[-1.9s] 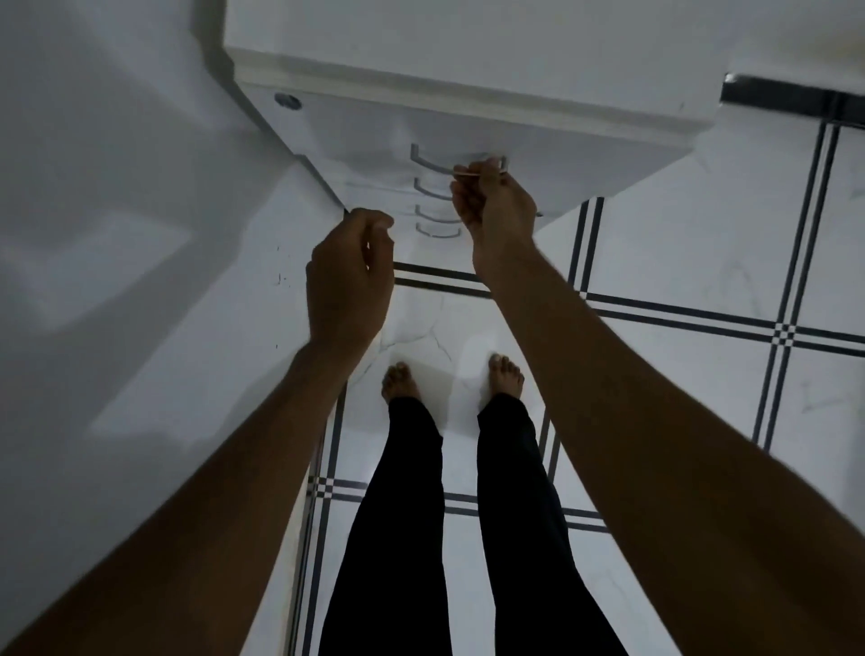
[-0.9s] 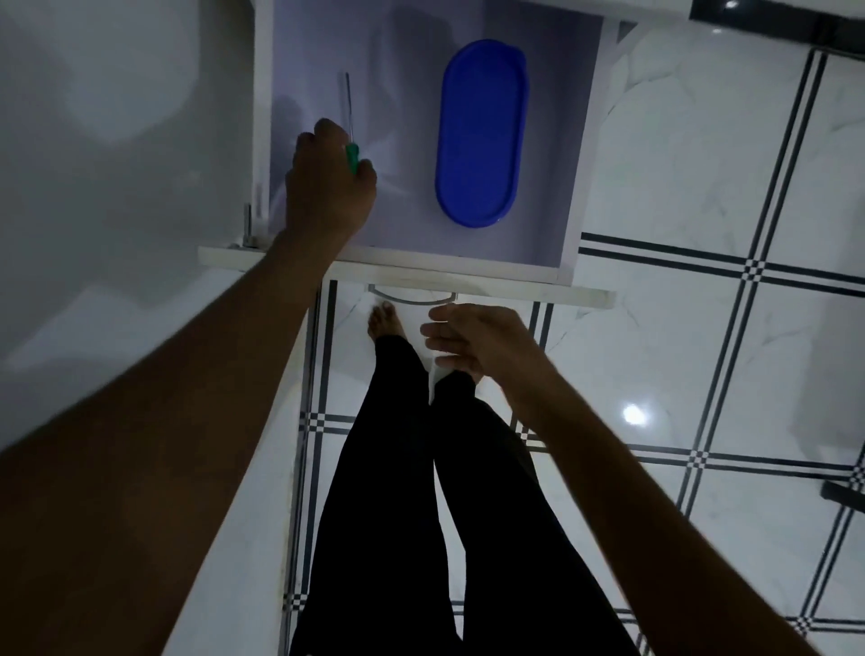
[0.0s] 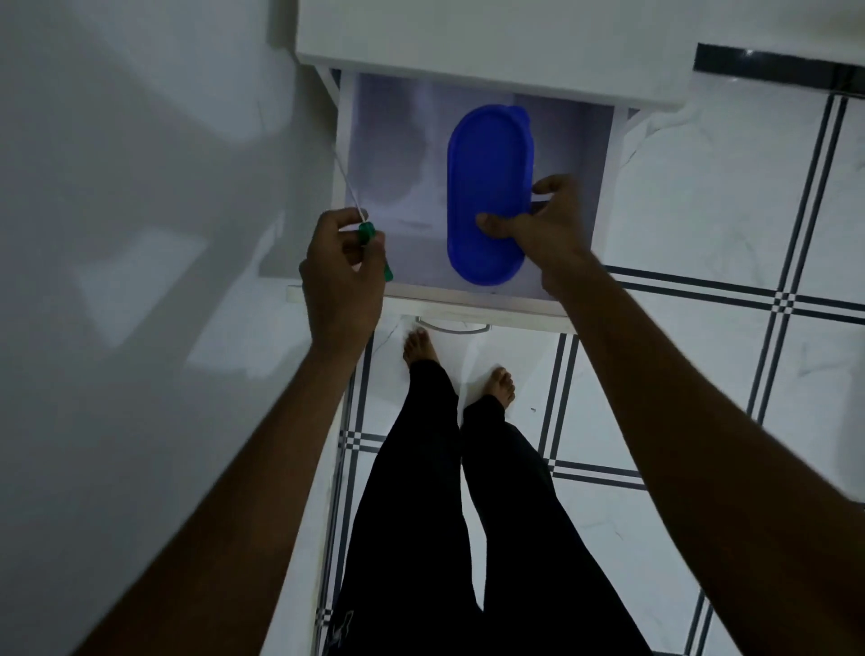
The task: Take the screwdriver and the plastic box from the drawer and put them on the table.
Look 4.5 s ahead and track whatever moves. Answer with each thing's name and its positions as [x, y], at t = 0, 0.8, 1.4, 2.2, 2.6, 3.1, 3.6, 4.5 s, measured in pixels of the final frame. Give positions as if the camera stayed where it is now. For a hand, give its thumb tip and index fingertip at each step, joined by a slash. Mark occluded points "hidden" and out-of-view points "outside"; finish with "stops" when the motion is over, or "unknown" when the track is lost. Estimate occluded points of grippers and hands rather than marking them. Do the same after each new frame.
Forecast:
white drawer with metal handle: [453, 210] [453, 210] [476, 146] [482, 106] [490, 107] [490, 107] hidden hidden
green-handled screwdriver: [365, 227] [369, 307] [375, 248] [368, 206] [509, 178] outside outside outside
oval plastic box with blue lid: [489, 195] [453, 375] [451, 275] [454, 191] [665, 229] outside outside outside
left hand: [380, 232]/[362, 217] [382, 321]/[368, 301] [387, 259]/[375, 239] [381, 218]/[369, 198] [523, 194]/[510, 163] outside outside outside
right hand: [477, 220]/[526, 191] [456, 395]/[499, 318] [460, 294]/[520, 208] [462, 211]/[531, 126] [656, 256]/[700, 196] outside outside outside

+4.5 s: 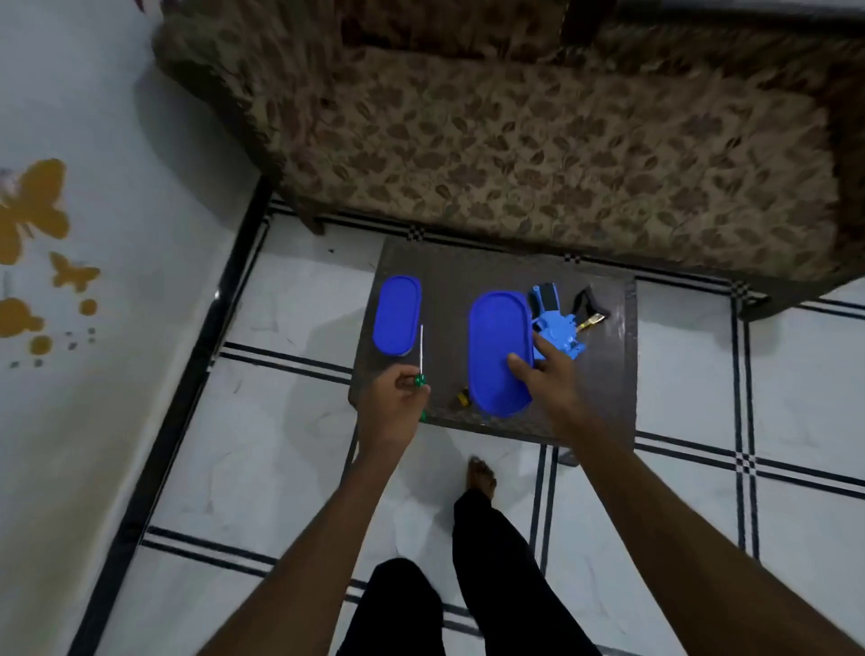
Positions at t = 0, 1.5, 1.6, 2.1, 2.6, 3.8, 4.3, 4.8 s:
green-handled screwdriver: [420, 377] [430, 362] [433, 356] [438, 353] stops
oval plastic box with blue lid: [500, 352] [465, 311] stops
left hand: [427, 388]/[421, 373] [436, 357]/[436, 361] [446, 343]/[445, 348] [588, 297]/[580, 306] [595, 325]/[590, 324] [667, 356]/[648, 362] [665, 320]/[654, 328] [663, 312]/[658, 317]
right hand: [509, 354]/[522, 333] [532, 303]/[532, 306] [555, 285]/[556, 285] [677, 219]/[666, 205] [652, 214]/[629, 182] [572, 243]/[526, 248] [537, 290]/[509, 313] [555, 302]/[534, 328]

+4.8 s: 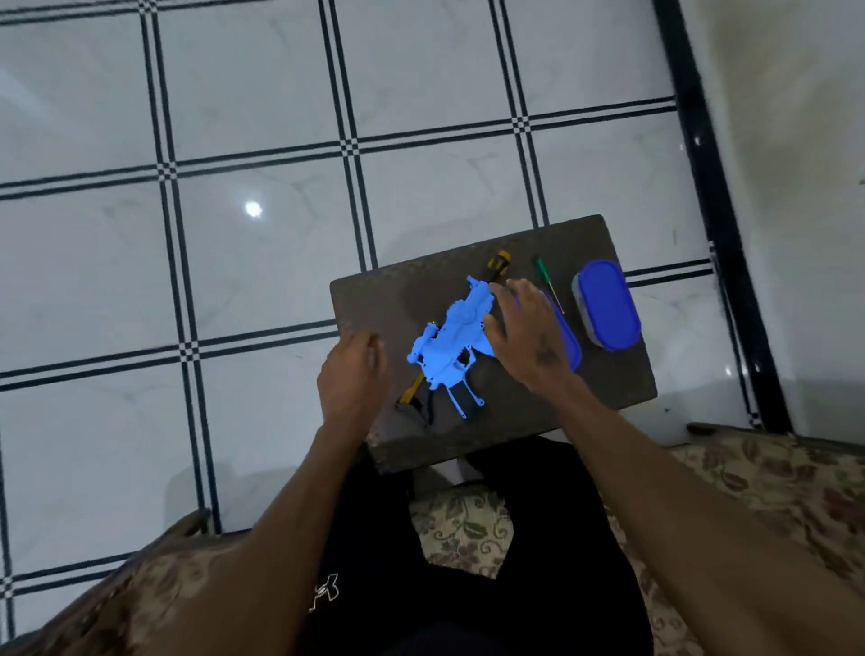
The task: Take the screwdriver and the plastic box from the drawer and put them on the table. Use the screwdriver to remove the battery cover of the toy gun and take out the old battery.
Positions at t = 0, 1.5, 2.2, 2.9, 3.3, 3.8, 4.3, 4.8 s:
oval plastic box with blue lid: [568, 344] [568, 344] [529, 329] [589, 401] [589, 374] [586, 359] stops
oval plastic box with blue lid: [607, 306] [607, 306] [607, 306] [607, 306] [607, 306] [607, 306] [598, 263] [592, 257]
light blue toy gun: [453, 338] [453, 338] [453, 338] [451, 323] [452, 320] [453, 316] [455, 310] [453, 308]
left hand: [376, 345]/[376, 343] [381, 376]/[376, 352] [416, 344]/[412, 326] [464, 359]/[463, 343] [461, 360]/[460, 345] [460, 354]/[460, 337] [448, 340]/[445, 323] [447, 342]/[442, 319]
right hand: [491, 314]/[499, 284] [483, 381]/[486, 355] [518, 337]/[539, 301] [574, 406]/[605, 383] [573, 377]/[607, 356] [571, 357]/[605, 339] [585, 285]/[613, 258] [539, 274]/[539, 261]

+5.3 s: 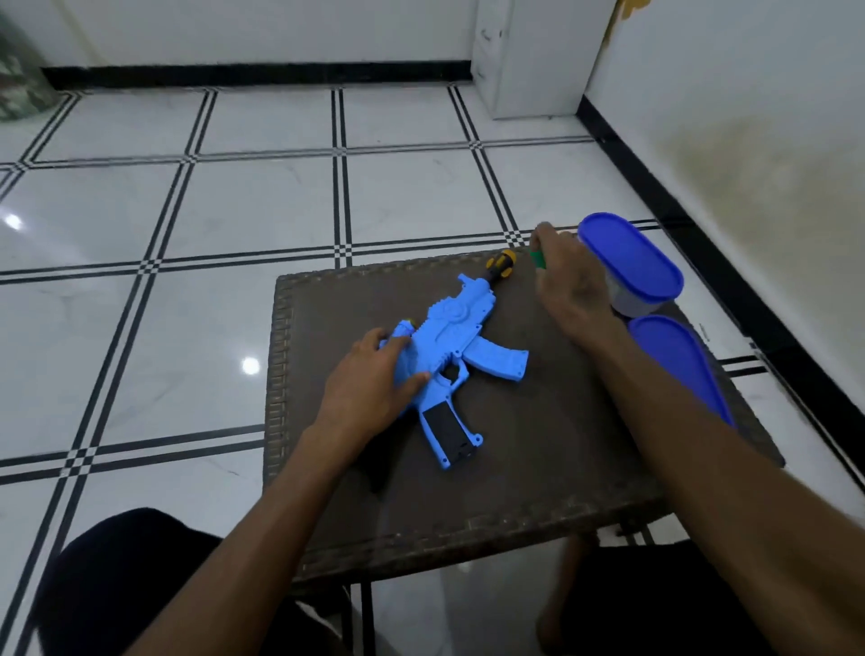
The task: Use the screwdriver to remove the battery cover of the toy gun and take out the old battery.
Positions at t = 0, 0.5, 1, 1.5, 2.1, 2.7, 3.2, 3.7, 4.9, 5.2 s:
green-handled screwdriver: [538, 260] [501, 423] [490, 443] [486, 442] [486, 431] [480, 438] stops
light blue toy gun: [438, 341] [431, 341] [418, 352] [423, 346] stops
left hand: [427, 372]/[408, 333] [444, 430]/[390, 362] [443, 446]/[378, 382] [456, 440]/[401, 367] stops
right hand: [550, 263]/[538, 247] [503, 395]/[509, 351] [489, 422]/[490, 378] [470, 443]/[469, 408] [469, 432]/[459, 415] [456, 434]/[450, 414] [463, 430]/[464, 417] [468, 427]/[462, 398] [461, 434]/[455, 415] [462, 438]/[457, 421]

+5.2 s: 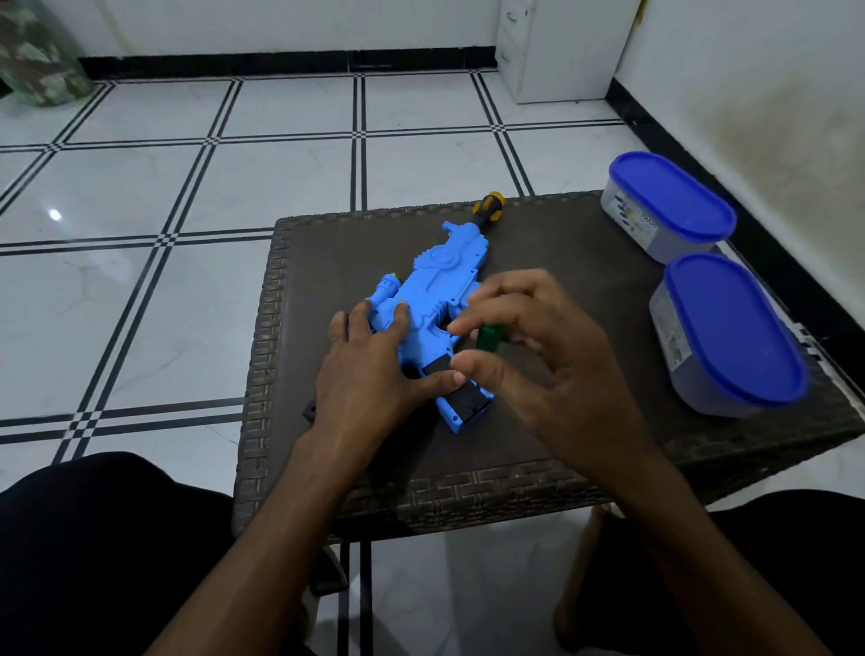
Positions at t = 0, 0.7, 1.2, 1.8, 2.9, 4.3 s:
green-handled screwdriver: [488, 342] [483, 345] [491, 340] [495, 343] [477, 351] [617, 307]
right hand: [464, 347]/[458, 326] [487, 342]/[458, 310] [491, 335]/[477, 304] [497, 336]/[485, 305] [476, 348]/[461, 322] [602, 300]/[612, 292]

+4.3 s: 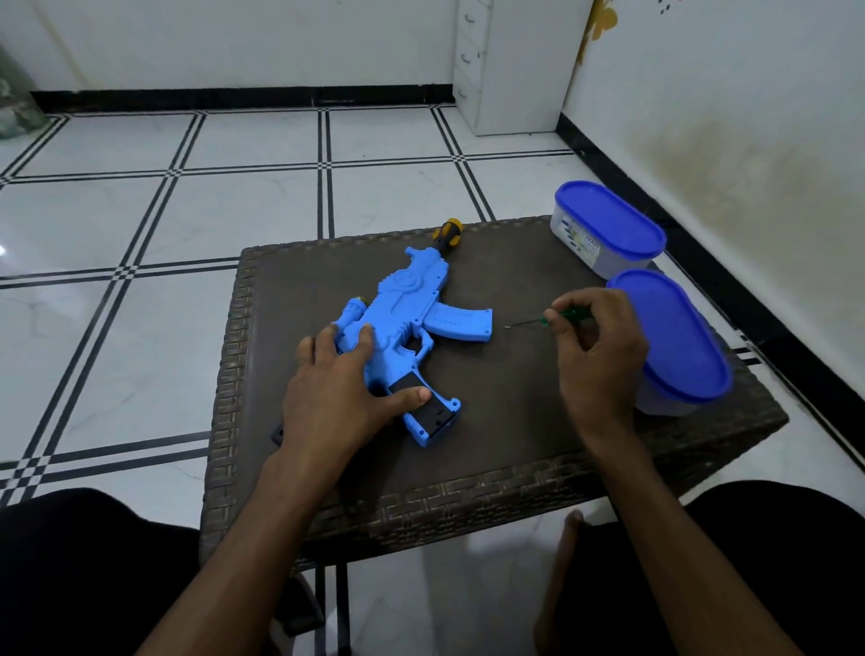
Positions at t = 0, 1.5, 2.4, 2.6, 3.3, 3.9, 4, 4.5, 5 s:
green-handled screwdriver: [554, 318] [542, 362] [513, 386] [502, 396] [502, 396] [502, 396] [506, 396] [525, 399] [538, 401]
light blue toy gun: [396, 311] [396, 309] [396, 312] [394, 314] [366, 322] [365, 324] [367, 325] [361, 321] [369, 322]
black battery cover: [426, 410] [426, 410] [426, 410] [426, 410] [392, 405] [441, 428] [466, 402] [478, 361] [489, 368]
tiny metal screw: [507, 327] [525, 319] [526, 321] [526, 321] [526, 321] [526, 321] [526, 321] hidden hidden
left hand: [426, 393]/[369, 325] [427, 391]/[369, 324] [391, 366]/[366, 321] [387, 368]/[363, 323] [371, 384]/[347, 337] [371, 385]/[345, 338] [373, 385]/[344, 338] [403, 411]/[400, 351] [410, 427]/[406, 368]
right hand: [551, 314]/[560, 306] [536, 331]/[523, 300] [496, 347]/[494, 340] [426, 400]/[439, 406] [397, 393]/[425, 397] [438, 412]/[444, 384] [476, 397]/[478, 376] [489, 360]/[480, 353] [542, 389]/[551, 373]

